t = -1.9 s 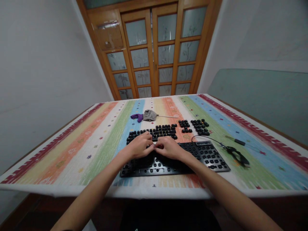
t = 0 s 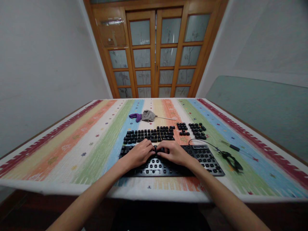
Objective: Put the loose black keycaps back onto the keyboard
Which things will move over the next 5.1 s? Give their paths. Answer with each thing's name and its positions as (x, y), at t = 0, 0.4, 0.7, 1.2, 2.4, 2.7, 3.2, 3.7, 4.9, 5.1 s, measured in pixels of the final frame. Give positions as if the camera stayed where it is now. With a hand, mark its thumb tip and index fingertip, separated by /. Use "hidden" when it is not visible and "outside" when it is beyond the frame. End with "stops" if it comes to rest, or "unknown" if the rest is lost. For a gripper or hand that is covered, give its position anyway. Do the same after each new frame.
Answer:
black keycap: (158, 128) (158, 128) (158, 128) (158, 128) (157, 126) (158, 126) (160, 134) (159, 145) (157, 149) (158, 150)
left hand: (154, 152)/(153, 153) (154, 152)/(152, 154) (154, 153)/(153, 153) (153, 155)/(153, 157) (160, 126)/(159, 124) (160, 126)/(160, 123) (160, 135)/(158, 136) (159, 147)/(158, 146) (156, 153)/(157, 153) (156, 152)/(157, 152)
right hand: (158, 154)/(156, 152) (156, 154)/(154, 154) (157, 153)/(154, 154) (157, 154)/(156, 155) (172, 134)/(168, 136) (174, 134)/(169, 135) (165, 141)/(162, 137) (161, 150)/(159, 148) (160, 153)/(158, 152) (160, 153)/(158, 153)

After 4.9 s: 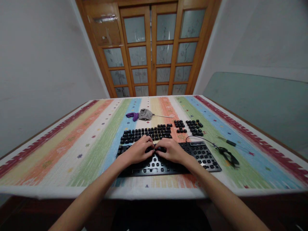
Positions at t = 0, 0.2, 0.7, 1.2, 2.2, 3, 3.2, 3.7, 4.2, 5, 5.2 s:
black keycap: (158, 126) (158, 126) (158, 126) (158, 126) (158, 125) (158, 142) (158, 144) (158, 148) stops
left hand: (153, 152)/(154, 151) (153, 151)/(155, 151) (154, 150)/(153, 152) (153, 149)/(153, 152) (160, 125)/(158, 124) (160, 144)/(159, 145) (160, 146)/(159, 147) (157, 152)/(158, 150) (157, 152)/(158, 151) (158, 151)/(159, 152) (158, 149)/(159, 151)
right hand: (157, 152)/(155, 151) (157, 151)/(156, 152) (158, 151)/(155, 151) (158, 150)/(155, 152) (173, 130)/(169, 131) (161, 146)/(158, 146) (162, 148)/(159, 148) (161, 151)/(159, 150) (161, 151)/(158, 152) (166, 149)/(161, 151) (180, 133)/(173, 137)

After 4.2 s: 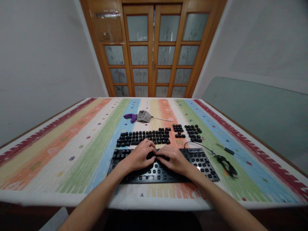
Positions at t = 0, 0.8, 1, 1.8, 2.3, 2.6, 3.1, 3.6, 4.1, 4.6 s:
black keycap: (160, 130) (160, 130) (160, 130) (160, 130) (160, 129) (160, 128) (160, 151) stops
left hand: (154, 157)/(156, 157) (155, 157)/(157, 158) (156, 155)/(157, 157) (155, 143)/(157, 143) (164, 129)/(163, 125) (163, 126)/(163, 125) (160, 157)/(161, 156) stops
right hand: (158, 157)/(155, 157) (164, 155)/(158, 157) (179, 139)/(172, 143) (180, 138)/(176, 143) (178, 139)/(174, 144) (178, 139)/(174, 143) (172, 145)/(168, 147) (169, 149)/(166, 150) (164, 155)/(162, 156) (163, 154)/(163, 157)

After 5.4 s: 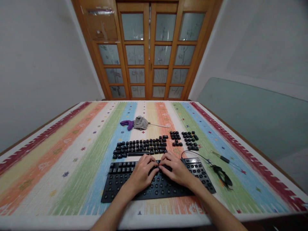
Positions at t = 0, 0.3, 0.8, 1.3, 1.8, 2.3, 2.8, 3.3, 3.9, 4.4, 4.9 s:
black keycap: (160, 137) (160, 137) (160, 137) (160, 137) (160, 137) (160, 138) (160, 134) (162, 163) (161, 165) stops
left hand: (157, 169)/(159, 168) (158, 169)/(159, 171) (158, 169)/(158, 172) (157, 170)/(159, 173) (158, 169)/(161, 166) (156, 170)/(161, 160) (154, 168)/(158, 158) (158, 170)/(161, 165) (160, 171)/(161, 169) stops
right hand: (160, 167)/(159, 169) (160, 168)/(159, 170) (159, 167)/(159, 170) (159, 168)/(159, 171) (164, 147)/(164, 150) (161, 136)/(160, 137) (161, 134)/(160, 135) (166, 165)/(163, 163) (165, 171)/(160, 168) (165, 169)/(164, 172) (165, 170)/(162, 171)

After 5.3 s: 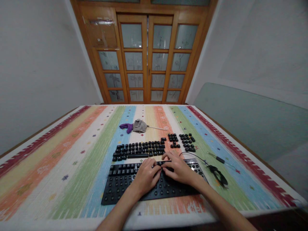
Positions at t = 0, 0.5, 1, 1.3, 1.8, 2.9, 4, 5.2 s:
pair of black keycaps: (164, 139) (164, 139) (166, 141) (166, 163) (167, 168) (165, 166) (156, 168) (156, 168)
black keycap: hidden (118, 147) (118, 147) (118, 147) (118, 147) (118, 147) (115, 144) (111, 178)
left hand: (159, 171)/(161, 172) (158, 171)/(160, 172) (157, 170)/(160, 169) (159, 171)/(162, 167) (164, 173)/(165, 169) (161, 168)/(161, 168) (116, 145)/(115, 146) (110, 178)/(111, 178)
right hand: (164, 168)/(163, 169) (167, 140)/(163, 139) (169, 143)/(167, 142) (173, 165)/(169, 164) (172, 170)/(167, 169) (171, 171)/(166, 171) (165, 166)/(160, 167) (114, 180)/(116, 180)

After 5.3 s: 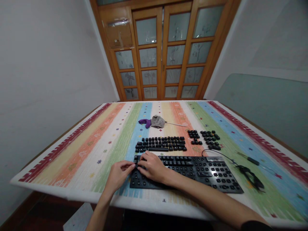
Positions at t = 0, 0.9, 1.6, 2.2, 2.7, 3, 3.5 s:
left hand: (135, 166)/(136, 166) (136, 165)/(135, 167) (136, 165)/(134, 167) (136, 165)/(134, 167) (136, 166)/(132, 169) (137, 166)/(133, 169) (130, 160)/(132, 159)
right hand: (138, 168)/(139, 167) (138, 168)/(141, 168) (137, 168)/(140, 168) (135, 170)/(138, 171) (135, 169)/(138, 170) (136, 171)/(138, 171) (146, 140)/(145, 140)

